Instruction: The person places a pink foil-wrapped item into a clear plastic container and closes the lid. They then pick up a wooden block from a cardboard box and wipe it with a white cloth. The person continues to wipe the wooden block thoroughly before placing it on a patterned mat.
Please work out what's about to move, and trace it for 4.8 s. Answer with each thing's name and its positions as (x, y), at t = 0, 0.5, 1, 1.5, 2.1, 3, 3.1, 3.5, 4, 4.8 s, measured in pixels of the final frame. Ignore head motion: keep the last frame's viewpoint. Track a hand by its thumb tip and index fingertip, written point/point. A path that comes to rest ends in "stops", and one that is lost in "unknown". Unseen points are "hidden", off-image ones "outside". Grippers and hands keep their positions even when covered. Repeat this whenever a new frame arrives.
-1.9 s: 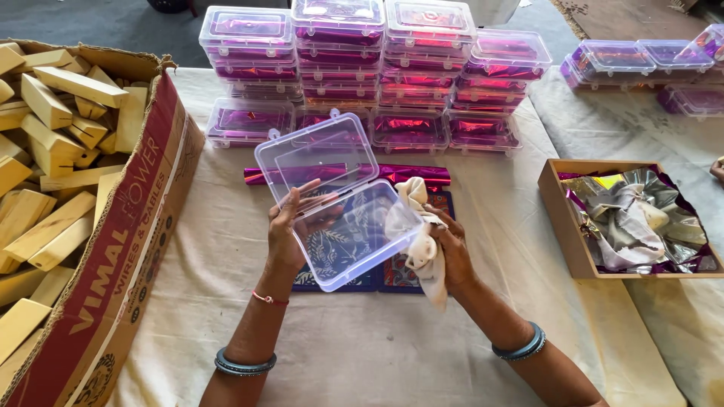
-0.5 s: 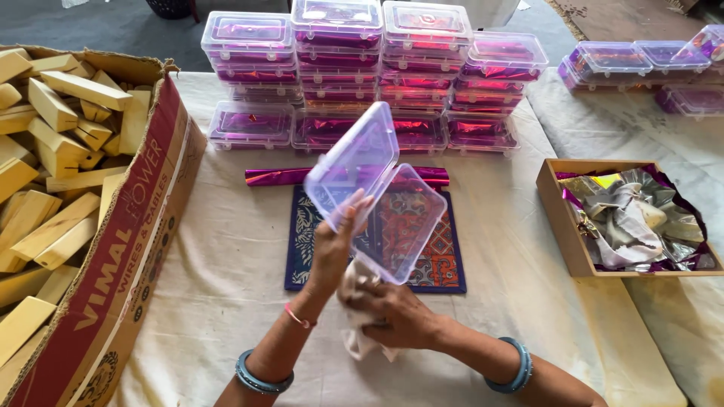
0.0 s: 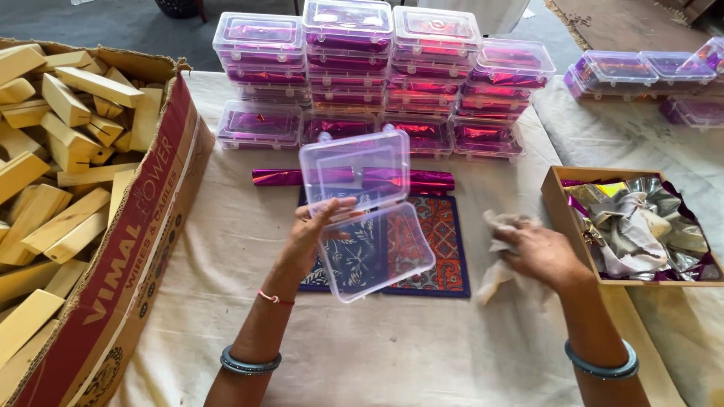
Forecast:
clear plastic hinged container: (368, 220) (379, 236) (379, 222) (364, 213) (354, 208) (386, 221) stops
white cloth: (506, 254) (536, 249) stops
pink foil-wrapped item: (407, 181) (407, 181) (407, 181) (401, 179) (385, 180) (383, 222) (376, 223) (376, 225) (384, 224) (384, 221)
left hand: (333, 202)/(352, 202) (349, 213)/(366, 215) (347, 212)/(323, 188) (328, 218)/(315, 192) (319, 215)/(305, 191) (326, 199)/(327, 185) (322, 201)/(323, 185) (343, 218)/(338, 197) (349, 225)/(345, 214) (343, 226)/(345, 208)
right hand: (496, 261)/(485, 233) (433, 241)/(436, 233) (418, 223)/(422, 222) (426, 178)/(426, 170) (413, 187)/(411, 172) (406, 229)/(396, 209) (394, 229)/(387, 212) (388, 229)/(382, 213) (407, 225)/(405, 204) (419, 224)/(420, 217)

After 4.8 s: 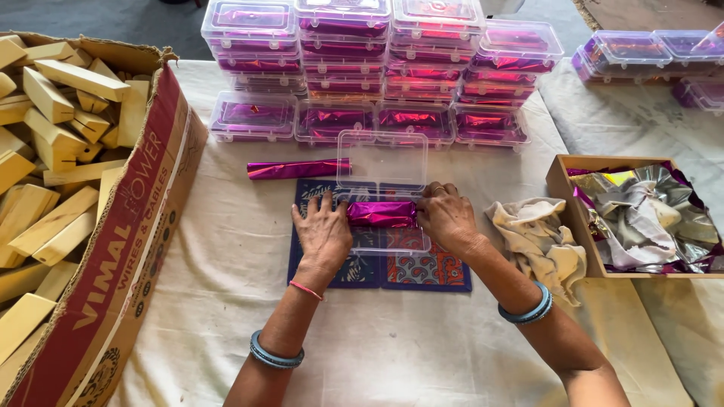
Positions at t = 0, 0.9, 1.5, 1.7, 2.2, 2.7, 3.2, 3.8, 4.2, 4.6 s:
pink foil-wrapped item: (382, 214) (386, 214) (370, 216) (372, 214) (365, 213) (384, 215) (378, 212) (378, 212) (385, 217) (385, 213)
pink foil-wrapped item: (299, 168) (299, 168) (299, 168) (293, 168) (290, 163) (323, 178) (389, 231) (383, 240) stops
left hand: (341, 219)/(344, 201) (352, 224)/(348, 211) (343, 216)/(334, 198) (345, 215)/(337, 197) (345, 214)/(336, 195) (340, 211)/(337, 199) (327, 207)/(328, 195) (344, 229)/(345, 226) (348, 228)/(344, 222) (359, 237)/(347, 245)
right hand: (419, 216)/(420, 208) (415, 227)/(420, 224) (336, 184)/(331, 176) (311, 167)/(307, 157) (308, 170)/(307, 156) (348, 194)/(338, 183) (397, 236)/(396, 220) (396, 242)/(391, 227) (428, 254)/(427, 244) (425, 243)/(425, 236)

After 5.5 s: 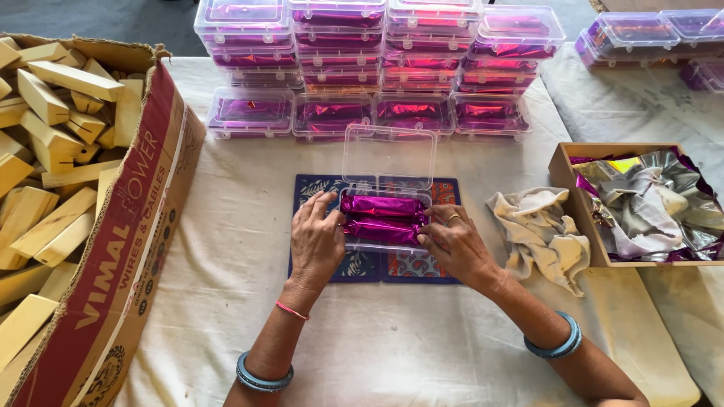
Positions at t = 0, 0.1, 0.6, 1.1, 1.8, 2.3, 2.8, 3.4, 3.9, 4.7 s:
left hand: (338, 227)/(341, 222) (339, 229)/(342, 228) (342, 215)/(338, 207) (342, 220)/(341, 194) (346, 215)/(340, 192) (335, 213)/(331, 190) (342, 220)/(339, 194) stops
right hand: (420, 240)/(422, 232) (421, 239)/(424, 234) (433, 208)/(436, 195) (438, 182)/(436, 163) (431, 197)/(430, 181) (438, 204)/(427, 202) (436, 195)/(424, 188) (425, 222)/(430, 204) (426, 226)/(434, 195) (432, 225)/(435, 200)

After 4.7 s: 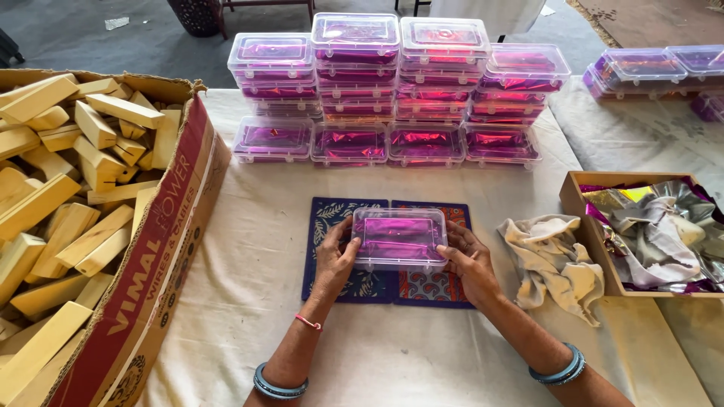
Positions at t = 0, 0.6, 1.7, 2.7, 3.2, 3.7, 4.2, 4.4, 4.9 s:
clear plastic hinged container: (399, 237) (408, 228) (400, 226) (402, 223) (371, 169) (297, 137) (252, 55) (249, 25) (260, 33)
left hand: (357, 238)/(351, 217) (370, 239)/(362, 223) (360, 236)/(358, 225) (361, 232)/(357, 223) (354, 229)/(356, 219) (374, 242)/(375, 235) stops
right hand: (442, 248)/(445, 223) (452, 239)/(454, 220) (443, 241)/(447, 220) (443, 239)/(446, 217) (415, 184)/(414, 171) (335, 141)/(338, 136) (288, 66)/(302, 62) (277, 39)/(296, 38) (297, 36)/(309, 51)

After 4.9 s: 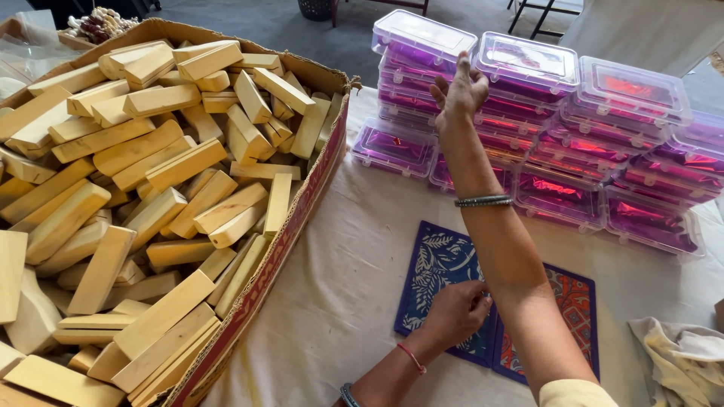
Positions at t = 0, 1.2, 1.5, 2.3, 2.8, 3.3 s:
white cloth: (682, 364) (682, 364) (682, 364) (712, 370) (694, 383) (636, 340)
left hand: (489, 300)/(494, 289) (486, 296)/(486, 288) (481, 289)/(481, 281) (494, 304)/(494, 290) stops
right hand: (464, 55)/(466, 71) (414, 91)/(429, 57) (449, 222)/(444, 194) (682, 363)/(697, 351) (667, 331)/(675, 342) (628, 302)/(633, 302)

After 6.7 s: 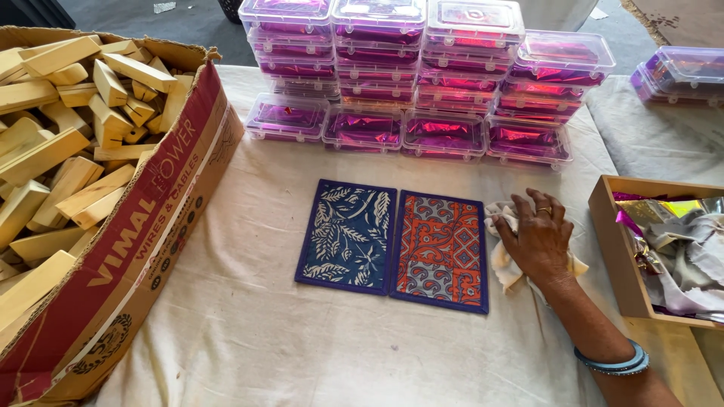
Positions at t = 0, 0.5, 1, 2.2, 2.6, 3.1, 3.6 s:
white cloth: (523, 249) (526, 251) (521, 240) (400, 233) (416, 218) (396, 228) (399, 231)
wooden block: hidden hidden outside (404, 202) (409, 215) (403, 206) (401, 197)
right hand: (496, 220)/(515, 199) (493, 237)/(509, 202) (501, 255)/(507, 229) (395, 243)/(394, 221) (418, 215)/(424, 195) (396, 240)/(398, 220) (395, 242)/(396, 224)

